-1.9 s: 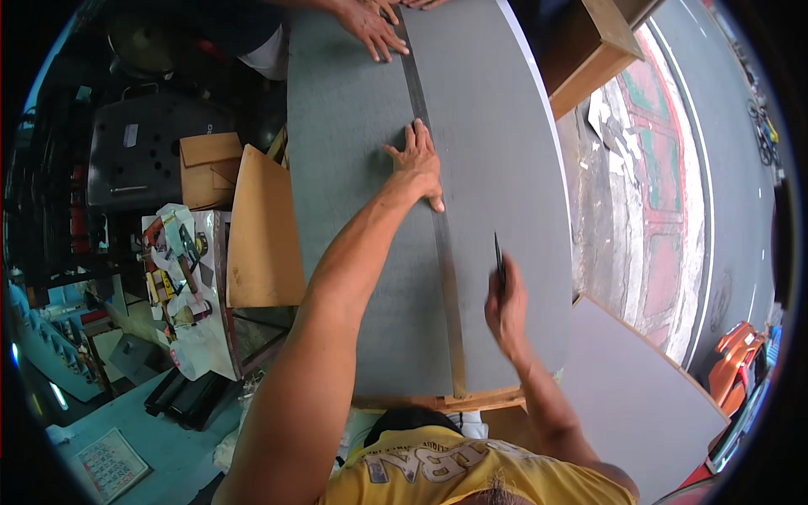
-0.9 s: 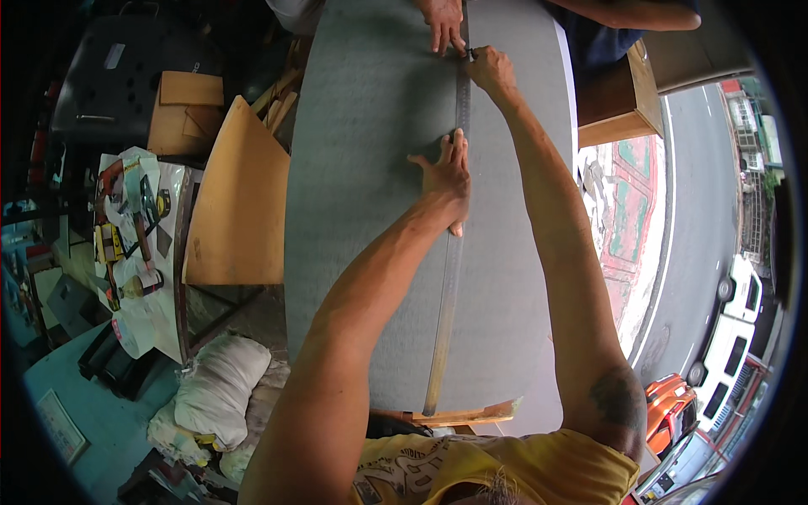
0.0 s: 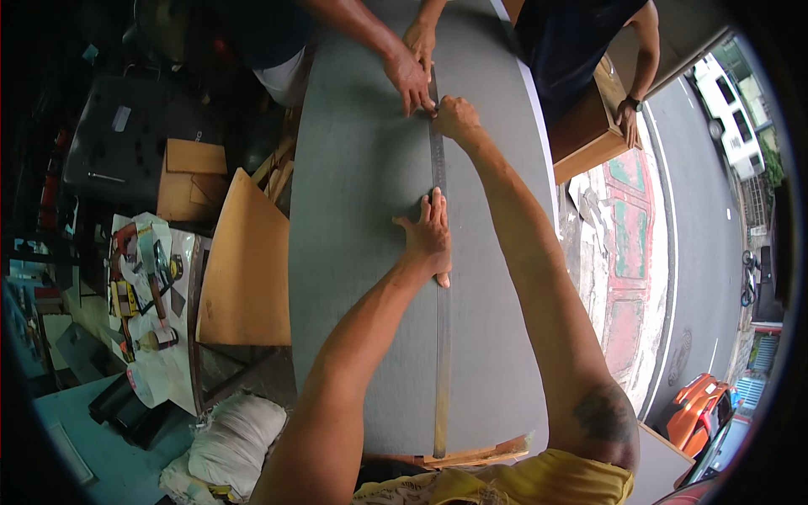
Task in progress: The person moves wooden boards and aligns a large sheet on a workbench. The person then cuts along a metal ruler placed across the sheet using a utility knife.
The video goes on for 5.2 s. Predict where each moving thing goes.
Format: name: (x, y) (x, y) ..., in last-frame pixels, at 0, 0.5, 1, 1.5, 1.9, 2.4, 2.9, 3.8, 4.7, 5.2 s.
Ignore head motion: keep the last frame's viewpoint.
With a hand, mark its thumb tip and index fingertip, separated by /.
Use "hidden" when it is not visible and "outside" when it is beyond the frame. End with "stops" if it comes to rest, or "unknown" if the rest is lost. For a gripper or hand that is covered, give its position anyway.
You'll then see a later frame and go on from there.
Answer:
black utility knife: (436, 110) hidden hidden hidden hidden hidden (462, 251) (451, 303) (450, 296) hidden
left hand: (442, 279)/(440, 202) (439, 270)/(440, 192) (441, 271)/(441, 193) (442, 270)/(440, 192) (444, 271)/(442, 197) (444, 276)/(451, 188) (451, 259)/(449, 182) (438, 273)/(439, 228) (432, 350)/(443, 261) (434, 350)/(444, 261)
right hand: (436, 117)/(444, 111) (424, 101)/(436, 98) (438, 114)/(447, 109) (444, 148)/(449, 140) (445, 181)/(452, 175) (453, 214)/(460, 212) (466, 281)/(467, 264) (458, 334)/(456, 304) (448, 328)/(455, 316) (447, 312)/(454, 311)

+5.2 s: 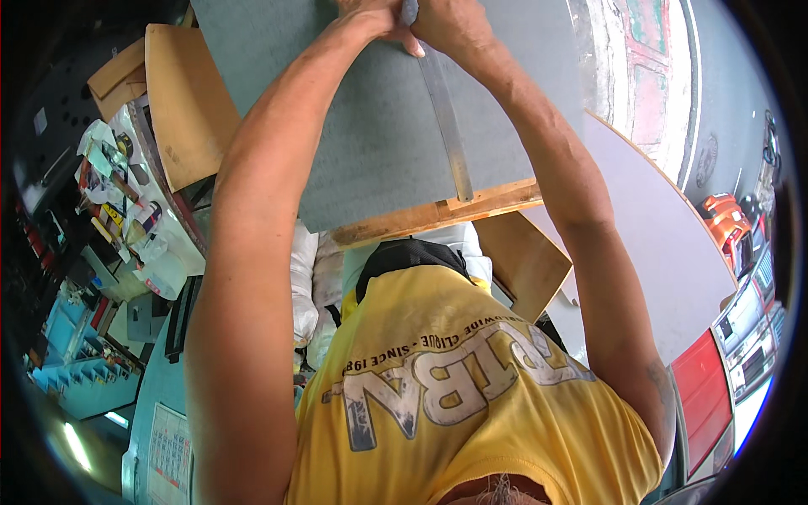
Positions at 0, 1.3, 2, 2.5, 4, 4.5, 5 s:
black utility knife: hidden (450, 104) (452, 102) (460, 137) (460, 165) (463, 186) (463, 188)
left hand: (412, 55)/outside (436, 82)/(420, 25) (449, 138)/(423, 44) (446, 136)/(422, 41) unknown
right hand: (408, 1)/(420, 2) (464, 148)/(458, 105) (462, 138)/(460, 113) (470, 177)/(468, 142) (458, 204)/(467, 167) (468, 222)/(470, 186) (468, 222)/(473, 186)

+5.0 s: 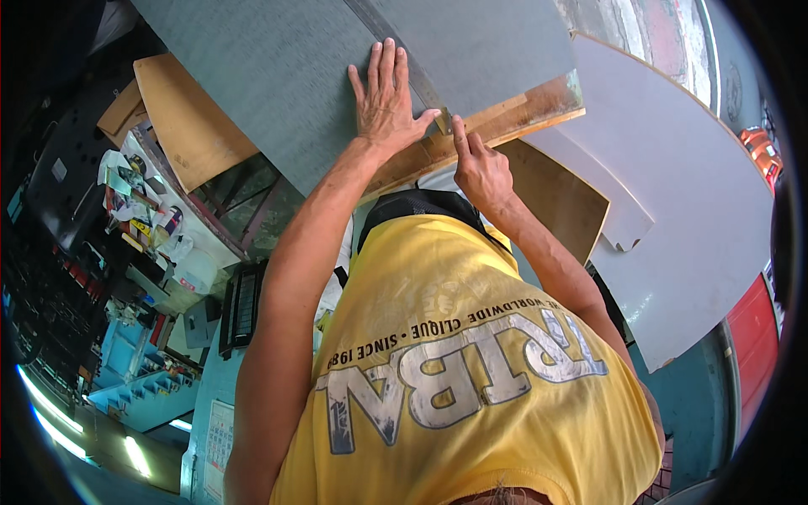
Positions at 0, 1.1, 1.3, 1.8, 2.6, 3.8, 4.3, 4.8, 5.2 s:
black utility knife: (452, 124) (475, 127) (470, 94) (463, 107) hidden hidden hidden hidden hidden
left hand: (432, 107)/(405, 51) (433, 106)/(396, 48) (433, 108)/(400, 51) outside outside outside stops
right hand: (468, 160)/(461, 118) (481, 156)/(482, 114) (461, 120)/(480, 79) (460, 127)/(471, 95) unknown

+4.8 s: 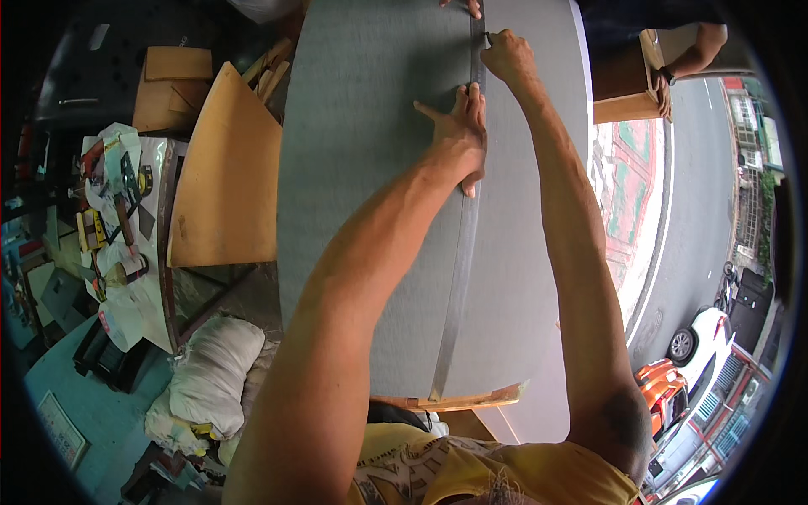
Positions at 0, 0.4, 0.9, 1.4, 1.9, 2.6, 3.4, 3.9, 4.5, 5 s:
black utility knife: (489, 38) (488, 66) (488, 98) (484, 142) (476, 178) (480, 171) (469, 257) (467, 256) (460, 302) (454, 334)
right hand: (484, 44)/(492, 46) (482, 79)/(491, 76) (487, 115)/(492, 108) (486, 162)/(484, 146) (481, 214)/(483, 183) (470, 186)/(481, 190) (472, 290)/(474, 260) (465, 285)/(468, 264) (447, 297)/(467, 282) (450, 370)/(459, 340)

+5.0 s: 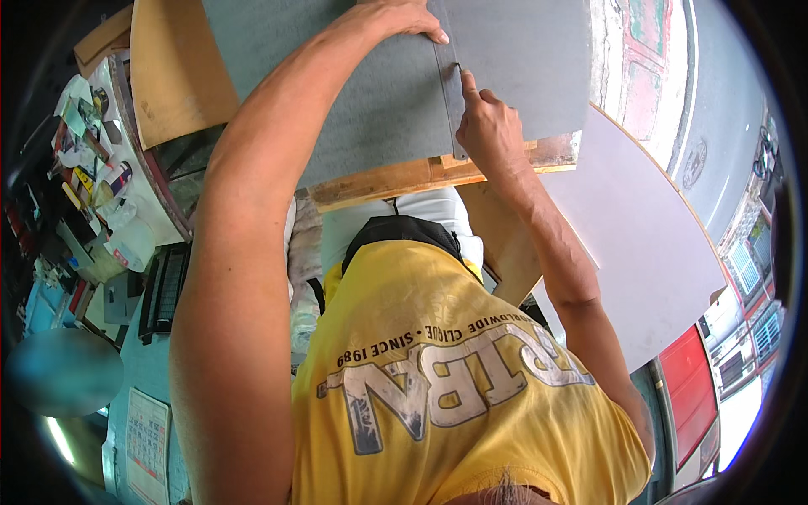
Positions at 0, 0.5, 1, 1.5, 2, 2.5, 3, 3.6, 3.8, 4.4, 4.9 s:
black utility knife: (460, 69) (466, 65) (467, 100) (467, 131) (467, 135) (464, 155) (474, 100) (482, 121) (484, 114) (474, 85) (469, 88)
right hand: (472, 119)/(468, 76) (478, 95)/(471, 65) (443, 100)/(467, 67) (473, 171)/(475, 134) (473, 179)/(474, 142) (463, 198)/(475, 163) (461, 116)/(489, 90) (465, 128)/(485, 134) (466, 125)/(489, 131) (451, 103)/(474, 106) (449, 103)/(473, 106)

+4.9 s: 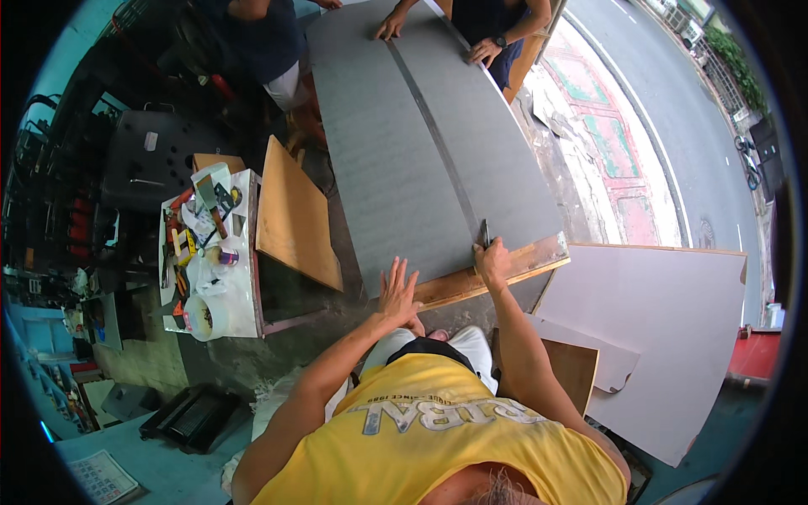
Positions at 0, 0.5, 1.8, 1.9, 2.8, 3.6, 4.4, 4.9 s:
black utility knife: (486, 234) (475, 239) (479, 237) (478, 235) (557, 232) (561, 218) (545, 252) (528, 264)
large grey laminate sheet: (425, 141) (425, 141) (435, 171) (435, 169) (427, 124) (432, 122) (442, 151) (442, 151)
left hand: (420, 306)/(416, 273) (439, 290)/(425, 261) (411, 285)/(393, 257) (413, 282)/(397, 253) (423, 281)/(399, 261) (420, 299)/(398, 296) (459, 257)/(442, 232) (477, 250)/(460, 227)
right hand: (476, 246)/(492, 246) (469, 252)/(486, 251) (472, 247)/(489, 246) (471, 246)/(488, 245) (553, 232)/(557, 240) (557, 220)/(563, 228) (540, 257)/(546, 259) (523, 272)/(529, 272)

